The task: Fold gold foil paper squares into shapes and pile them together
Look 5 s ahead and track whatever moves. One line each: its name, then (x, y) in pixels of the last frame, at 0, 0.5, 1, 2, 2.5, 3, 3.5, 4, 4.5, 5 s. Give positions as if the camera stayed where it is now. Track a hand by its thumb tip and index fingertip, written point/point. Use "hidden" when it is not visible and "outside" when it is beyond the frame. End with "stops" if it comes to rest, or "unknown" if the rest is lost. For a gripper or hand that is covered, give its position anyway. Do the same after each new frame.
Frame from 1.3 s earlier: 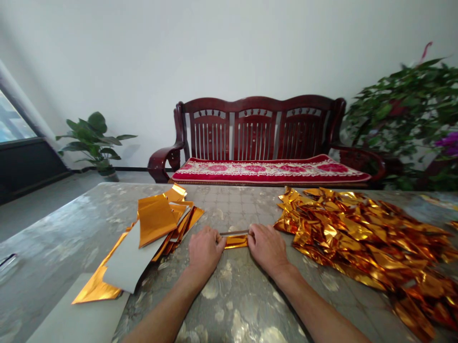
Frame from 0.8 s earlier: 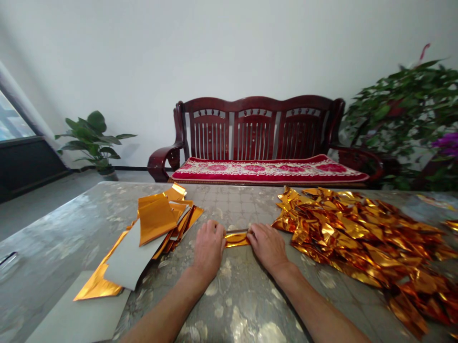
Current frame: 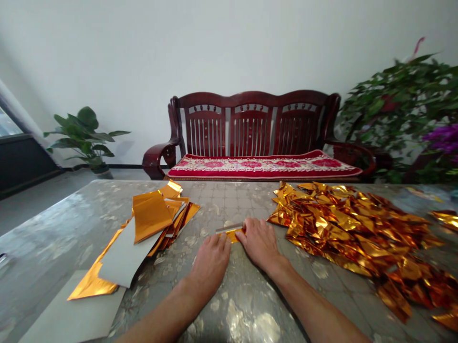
left hand: (225, 252)/(230, 242) (218, 252)/(224, 241) (220, 245)/(224, 244) (223, 240)/(224, 240) (226, 239)/(224, 241) (228, 243)/(230, 236) (226, 238)/(226, 240) (218, 237)/(227, 236) (218, 239)/(224, 239) (212, 242)/(223, 241)
right hand: (239, 232)/(245, 229) (247, 228)/(247, 228) (235, 238)/(235, 240) (233, 240)/(233, 243) (235, 235)/(235, 240) (233, 235)/(232, 237) (232, 237)/(233, 239) (233, 235)/(234, 238) (232, 233)/(234, 238) (231, 242)/(231, 244)

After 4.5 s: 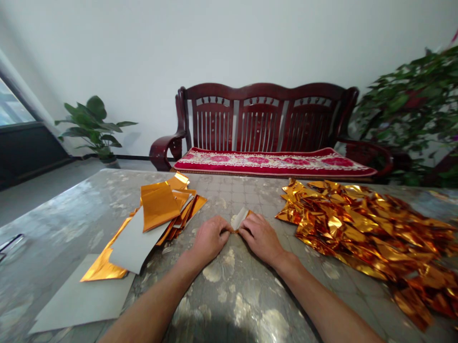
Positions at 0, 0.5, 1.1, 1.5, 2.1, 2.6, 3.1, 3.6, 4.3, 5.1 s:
left hand: (226, 232)/(232, 233) (220, 235)/(230, 235) (224, 236)/(231, 237) (229, 234)/(229, 238) (228, 233)/(228, 239) (229, 232)/(227, 239) (229, 231)/(227, 236) (229, 231)/(227, 235) (230, 231)/(230, 232) (234, 247)/(236, 250)

